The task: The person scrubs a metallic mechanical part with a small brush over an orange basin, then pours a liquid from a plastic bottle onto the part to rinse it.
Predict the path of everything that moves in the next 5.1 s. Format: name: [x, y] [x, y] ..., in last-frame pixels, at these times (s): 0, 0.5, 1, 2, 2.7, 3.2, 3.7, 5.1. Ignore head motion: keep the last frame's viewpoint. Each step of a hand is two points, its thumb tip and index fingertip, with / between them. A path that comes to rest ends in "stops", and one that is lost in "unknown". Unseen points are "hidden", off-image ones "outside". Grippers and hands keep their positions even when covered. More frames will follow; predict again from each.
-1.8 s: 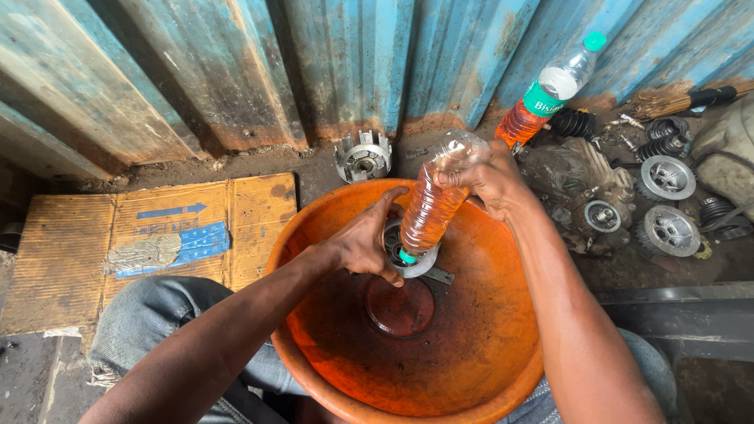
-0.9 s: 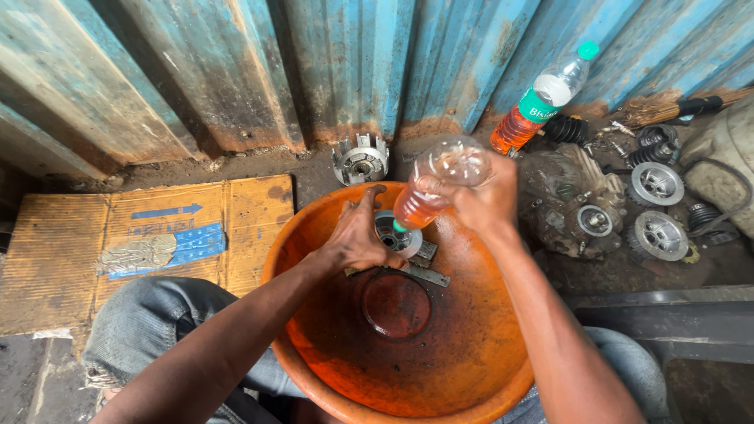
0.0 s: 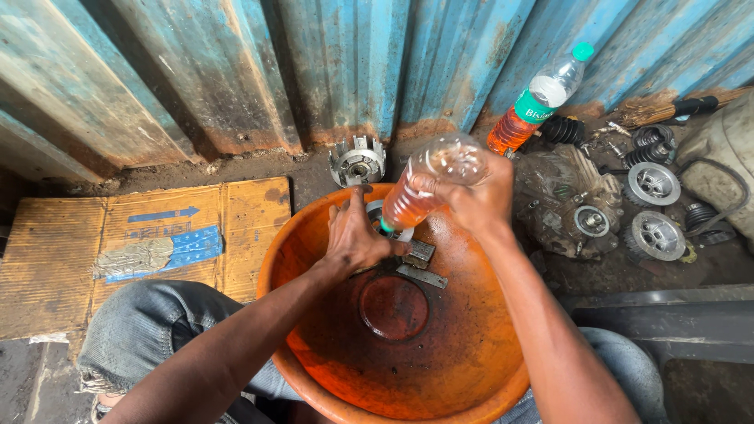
ribbed metal clutch hub: [386, 224] [377, 238] [379, 244] [383, 246] [384, 242] [385, 234] [377, 221] [371, 213]
unlabelled clear plastic bottle with green cap: [431, 183] [474, 175] [455, 174] [442, 178] [430, 195] [434, 178] [447, 177] [467, 171]
left hand: [408, 252]/[364, 186] [379, 244]/[367, 200] [376, 239]/[381, 219] [379, 207]/[395, 228] [376, 204]/[398, 230] [370, 201]/[386, 225] [341, 203]/[385, 219] [340, 207]/[387, 196]
right hand: [416, 180]/[431, 158] [477, 165]/[488, 150] [448, 167]/[457, 148] [424, 179]/[434, 160] [410, 199]/[424, 177] [417, 182]/[432, 161] [430, 174]/[450, 153] [462, 165]/[475, 150]

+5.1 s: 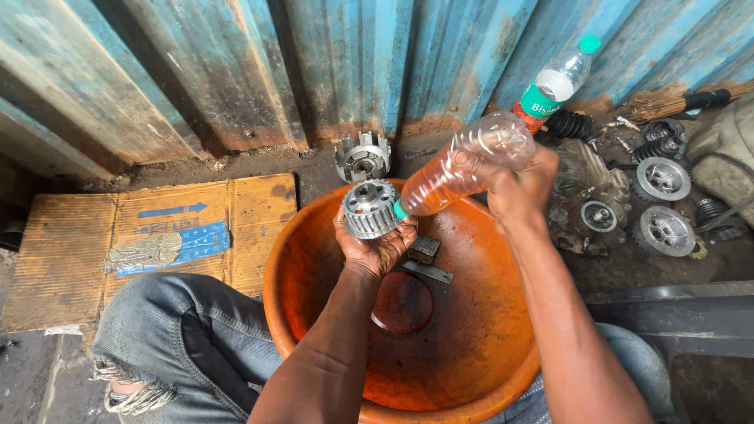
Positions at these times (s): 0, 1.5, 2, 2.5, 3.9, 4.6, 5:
ribbed metal clutch hub: [372, 208] [396, 231] [401, 231] [400, 241] [395, 233] stops
unlabelled clear plastic bottle with green cap: [467, 165] [474, 158] [472, 155] [469, 164] [468, 166] [475, 160] [479, 152]
left hand: [342, 203]/[388, 191] [383, 241]/[397, 196] [388, 257]/[396, 197] [387, 266]/[403, 206] [377, 269]/[391, 200] [371, 267]/[390, 211] [372, 265]/[391, 219]
right hand: [462, 159]/[474, 144] [470, 155]/[485, 137] [472, 147]/[494, 130] [468, 157]/[479, 140] [463, 166]/[470, 149] [473, 151]/[485, 134] [479, 148]/[493, 130]

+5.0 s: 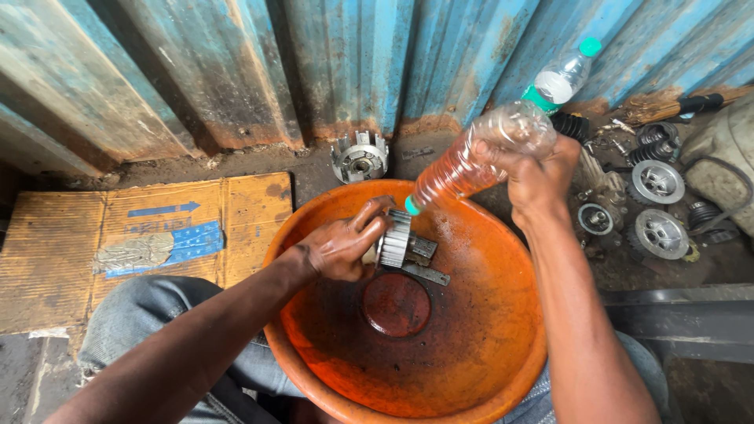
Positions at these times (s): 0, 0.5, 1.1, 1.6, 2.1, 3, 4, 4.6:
ribbed metal clutch hub: [395, 239] [388, 224] [384, 229] [380, 225] [378, 228] [381, 232] [383, 243] [384, 243]
unlabelled clear plastic bottle with green cap: [481, 155] [480, 157] [470, 160] [463, 168] [467, 160] [473, 153] [475, 161] [447, 171]
left hand: [370, 269]/[390, 222] [375, 237]/[380, 197] [366, 194]/[412, 223] [363, 189]/[397, 218] [363, 191]/[396, 223] [369, 197]/[397, 222] [380, 215]/[392, 227] [379, 205]/[399, 228]
right hand: [481, 152]/[495, 133] [489, 144]/[509, 130] [471, 142]/[484, 135] [455, 163]/[468, 141] [460, 154]/[479, 134] [470, 149]/[485, 130] [468, 157]/[480, 138] [438, 162]/[449, 141]

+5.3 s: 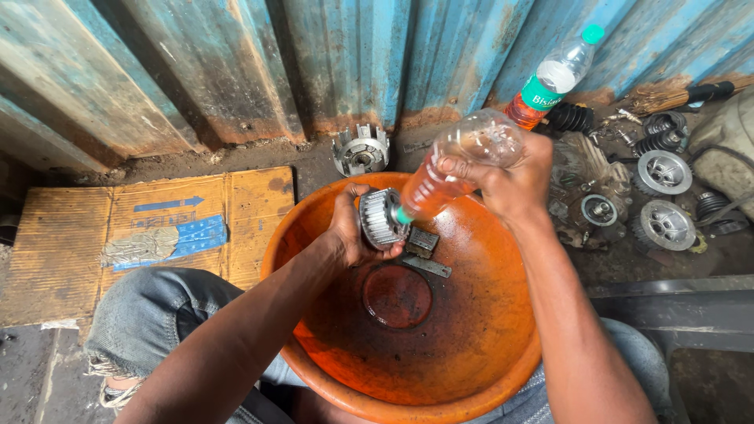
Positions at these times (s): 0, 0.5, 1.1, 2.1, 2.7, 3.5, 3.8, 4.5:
ribbed metal clutch hub: [383, 219] [379, 219] [378, 217] [379, 219] [395, 222] [389, 215] [388, 210] [396, 208]
unlabelled clear plastic bottle with green cap: [457, 165] [435, 184] [456, 166] [450, 177] [464, 152] [470, 153] [484, 155] [502, 162]
left hand: [366, 185]/[400, 210] [358, 188]/[397, 206] [356, 187]/[395, 204] [364, 181]/[394, 202] [369, 193]/[409, 207] [372, 179]/[405, 200] [378, 182]/[397, 184] [406, 238]/[400, 173]
right hand: [445, 164]/[456, 143] [420, 181]/[432, 163] [443, 163]/[458, 145] [438, 177]/[453, 155] [457, 149]/[473, 130] [469, 145]/[487, 128] [498, 133]/[512, 122] [524, 148]/[501, 151]

